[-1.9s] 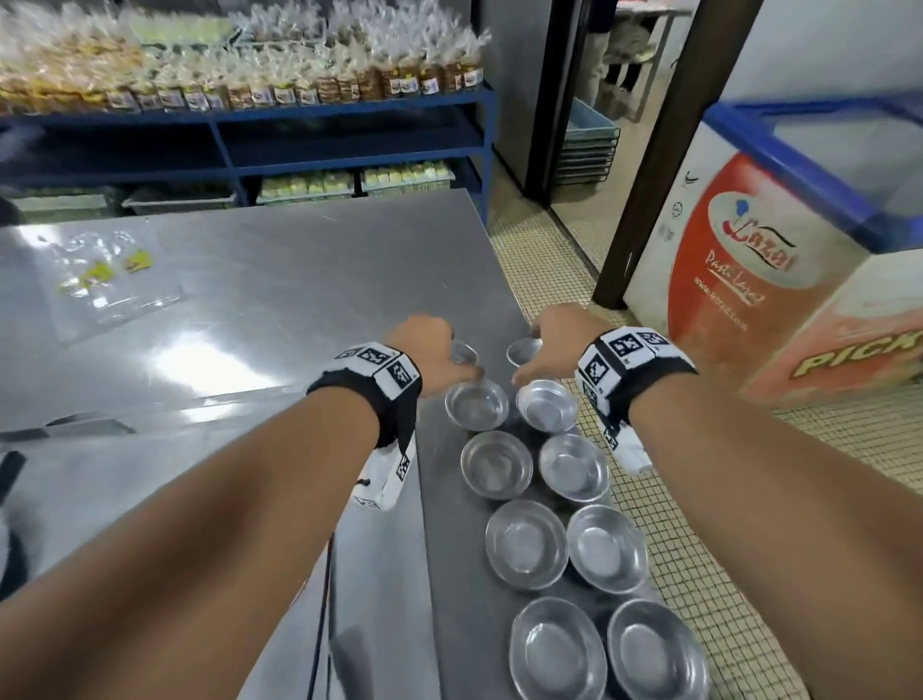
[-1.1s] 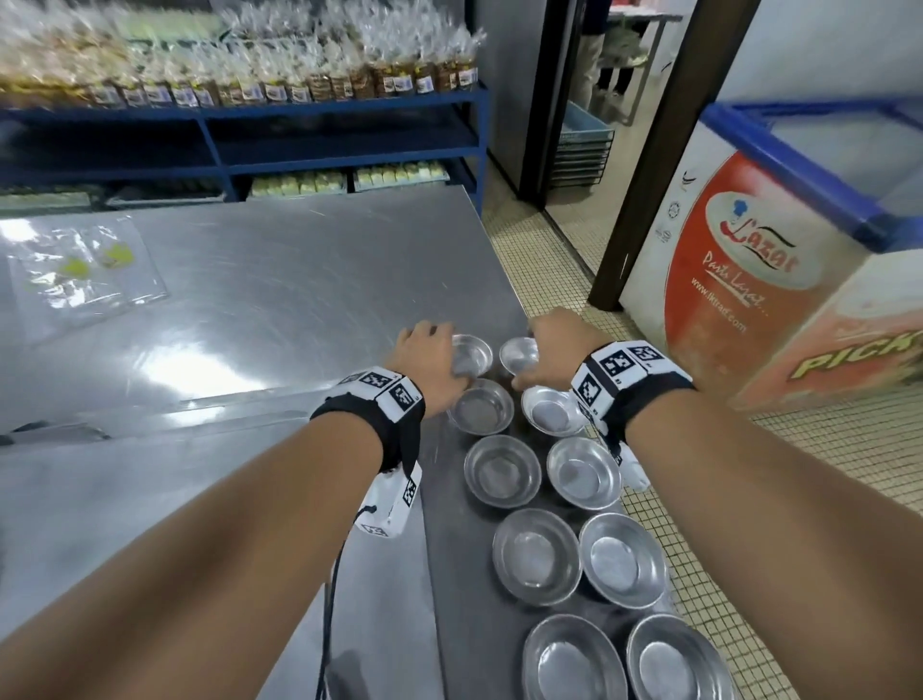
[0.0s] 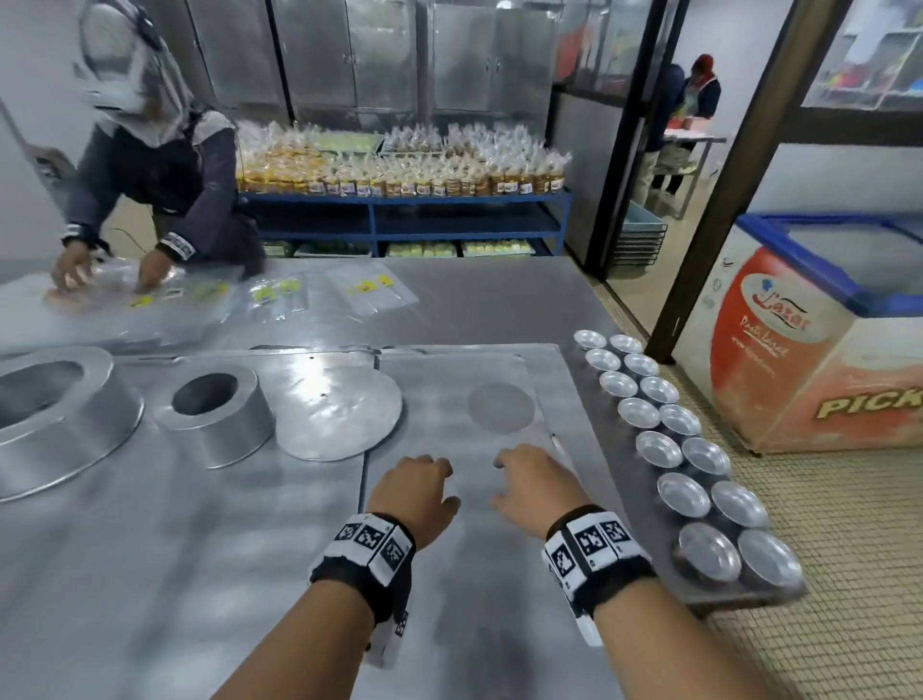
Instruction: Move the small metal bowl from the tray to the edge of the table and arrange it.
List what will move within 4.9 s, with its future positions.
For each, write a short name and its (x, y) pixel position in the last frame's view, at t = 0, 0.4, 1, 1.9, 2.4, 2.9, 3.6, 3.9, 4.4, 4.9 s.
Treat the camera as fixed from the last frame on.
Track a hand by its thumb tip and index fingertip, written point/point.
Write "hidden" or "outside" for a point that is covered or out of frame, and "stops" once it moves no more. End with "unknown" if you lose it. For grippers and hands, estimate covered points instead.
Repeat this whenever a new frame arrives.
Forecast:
small metal bowl: hidden outside outside outside outside outside (303, 599) (452, 626) (573, 608) (601, 496)
left hand: (458, 490)/(450, 464) (348, 574)/(337, 545) outside outside outside outside (240, 656)/(263, 575) (395, 672)/(411, 585) (522, 638)/(532, 560) (562, 515)/(560, 472)
right hand: (497, 490)/(496, 462) (383, 581)/(388, 552) outside/(26, 605) outside outside outside (280, 646)/(312, 557) (428, 674)/(458, 582) (552, 643)/(578, 564) (585, 522)/(601, 477)

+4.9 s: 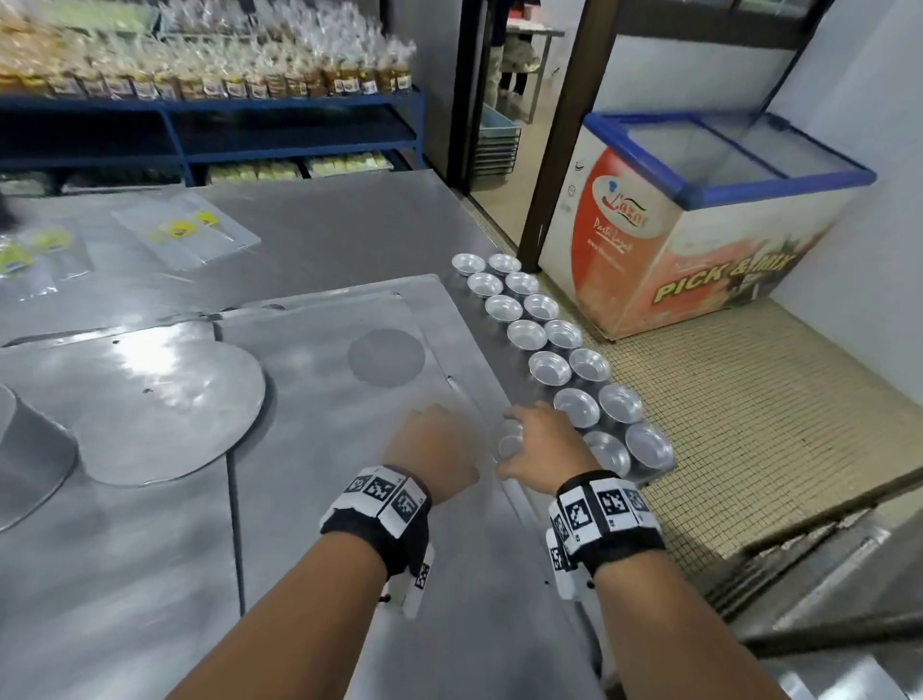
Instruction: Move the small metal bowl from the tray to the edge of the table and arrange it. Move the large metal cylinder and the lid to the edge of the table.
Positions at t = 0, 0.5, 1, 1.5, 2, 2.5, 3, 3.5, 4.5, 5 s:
small metal bowl: hidden (471, 299) (468, 237) (456, 244) (455, 244) (447, 246) stops
small metal bowl: (511, 440) (507, 294) (495, 235) (480, 245) stops
small metal cylinder pan: (26, 459) (26, 459) (26, 459) (26, 459) (26, 459) (26, 459) (26, 459) (26, 459) outside outside
left hand: (475, 471)/(465, 422) (481, 318)/(463, 312) (478, 245)/(458, 240) (470, 246)/(449, 232) (456, 244)/(447, 226) (427, 252)/(419, 239) (344, 345)/(333, 328) (280, 490)/(263, 469) outside outside
right hand: (500, 472)/(507, 419) (504, 315)/(508, 298) (492, 246)/(498, 237) (480, 253)/(487, 242) (481, 246)/(486, 233) (474, 247)/(476, 242) (403, 342)/(404, 317) (314, 483)/(316, 443) outside/(3, 432) outside/(14, 393)

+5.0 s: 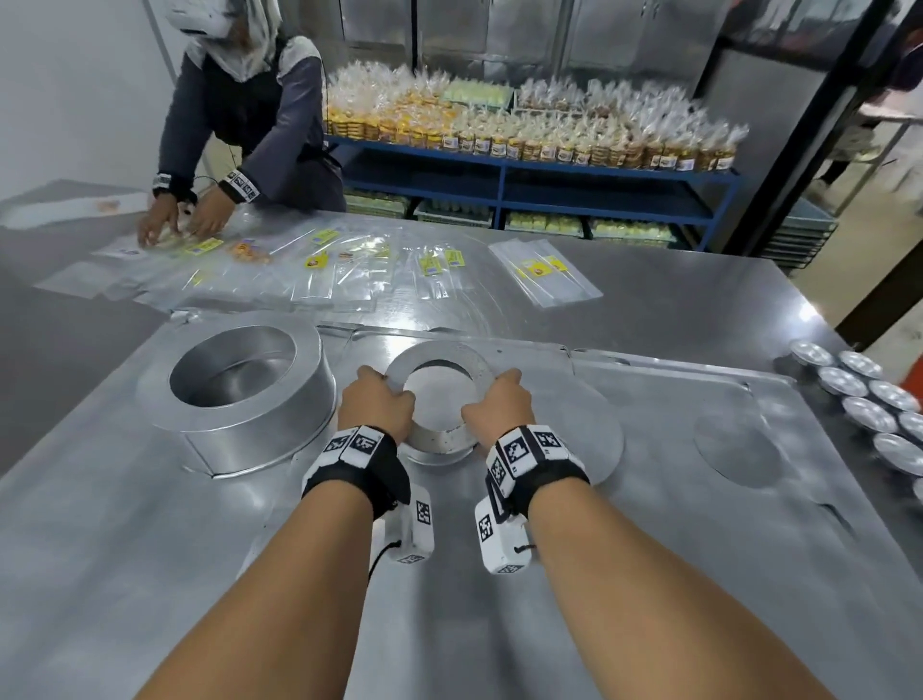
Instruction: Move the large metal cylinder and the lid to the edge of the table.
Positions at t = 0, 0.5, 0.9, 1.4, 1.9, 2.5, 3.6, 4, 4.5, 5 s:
small metal cylinder pan: (438, 400) (584, 471) (702, 522) (771, 560) (739, 562) (728, 558) (723, 557) (734, 582) (722, 563) (784, 479)
small round metal lid: (738, 449) (738, 449) (738, 449) (738, 449) (738, 449) (732, 446) (742, 426) (724, 504) (693, 553) (754, 484)
left hand: (401, 395)/(383, 388) (530, 413)/(516, 460) (677, 476)/(641, 515) (728, 531)/(711, 508) (695, 565)/(686, 520) (679, 533)/(675, 520) (681, 534)/(665, 520) (685, 530)/(676, 521) (689, 538)/(685, 529) (736, 472)/(733, 455)
right hand: (475, 413)/(501, 386) (635, 484)/(665, 451) (767, 575)/(777, 498) (887, 553)/(832, 541) (809, 597)/(822, 563) (759, 479)/(761, 458) (802, 413)/(788, 391) (794, 487)/(782, 462) (750, 531)/(737, 501) (861, 485)/(866, 518)

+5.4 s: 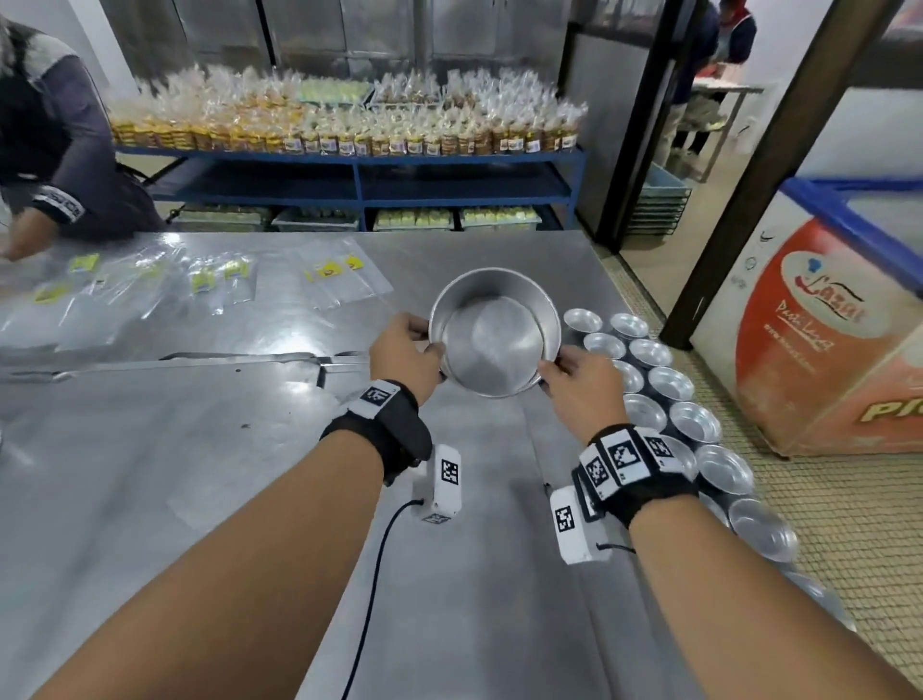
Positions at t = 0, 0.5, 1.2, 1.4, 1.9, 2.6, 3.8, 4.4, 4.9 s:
small metal cylinder pan: (495, 332) (524, 293) (523, 307) stops
small round metal lid: (495, 343) (519, 296) (520, 313) (519, 309) hidden hidden hidden hidden hidden
left hand: (437, 345)/(431, 332) (484, 305)/(475, 293) (506, 299)/(503, 297) (509, 303)/(504, 310) (459, 311)/(452, 307) (33, 433)/(39, 406) outside outside outside
right hand: (539, 365)/(541, 378) (559, 316)/(551, 315) (556, 297)/(556, 315) (547, 300)/(551, 320) (516, 312)/(532, 318) (122, 428)/(137, 423) outside outside outside

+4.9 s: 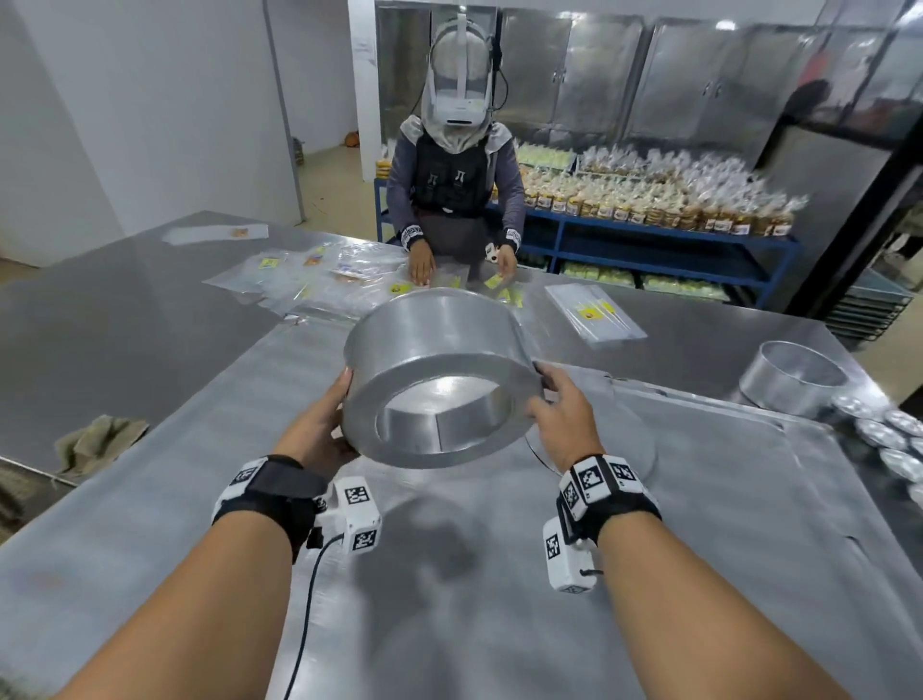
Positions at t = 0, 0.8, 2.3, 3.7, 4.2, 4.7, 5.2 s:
large metal cylinder pan: (438, 378) (425, 476) (437, 473) (425, 490) (423, 484) (447, 494) (564, 490)
large round metal lid: (613, 437) (613, 437) (585, 434) (434, 462) (431, 481) (445, 500) (567, 495)
left hand: (351, 370)/(370, 384) (349, 486)/(347, 431) (357, 477)/(356, 444) (358, 475)/(361, 446) (368, 479)/(367, 446) (367, 512)/(376, 485) (479, 507)/(480, 478)
right hand: (522, 406)/(521, 366) (503, 486)/(494, 461) (591, 481)/(606, 479) (489, 468)/(496, 429) (491, 487)/(495, 451) (512, 517)/(516, 507) (628, 517)/(633, 532)

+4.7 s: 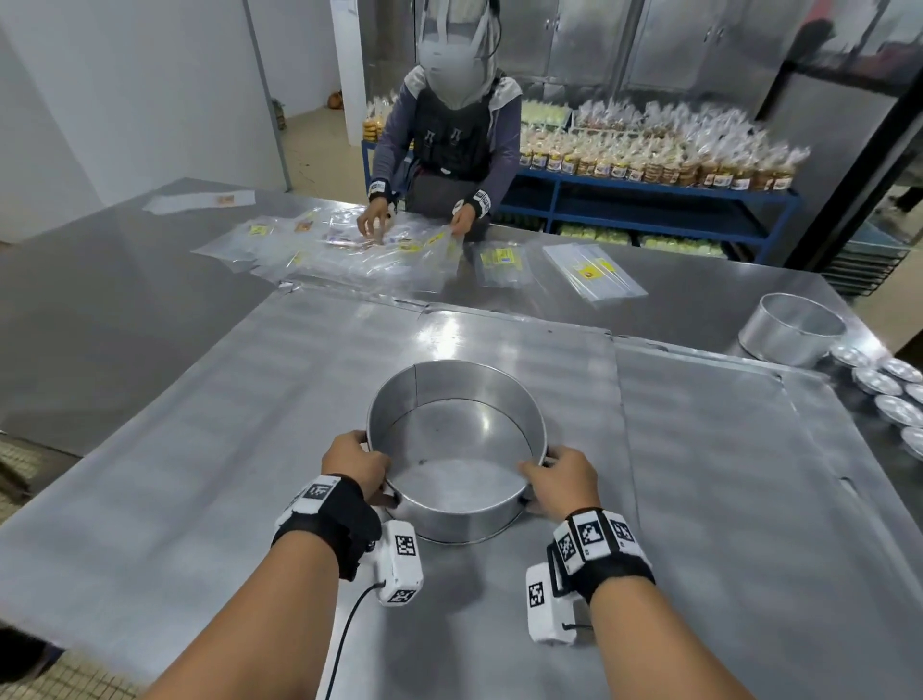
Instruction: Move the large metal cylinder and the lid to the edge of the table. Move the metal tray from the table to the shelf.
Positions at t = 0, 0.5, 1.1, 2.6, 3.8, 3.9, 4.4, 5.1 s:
large metal cylinder pan: (456, 447) (555, 433) (703, 374) (697, 302) stops
large round metal lid: (454, 453) (576, 442) (738, 375) (703, 301) (758, 307) (758, 307) hidden hidden
left hand: (377, 468)/(383, 443) (487, 459)/(487, 432) (666, 386)/(645, 377) (679, 293)/(666, 301) (643, 412)/(625, 396) (620, 437)/(603, 419) (493, 580)/(491, 528) (366, 585)/(305, 552)
right hand: (519, 468)/(523, 458) (634, 462)/(639, 477) (784, 408)/(778, 411) (743, 311)/(750, 315) (702, 421)/(724, 423) (697, 448)/(722, 453) (631, 608)/(626, 598) (574, 637)/(631, 659)

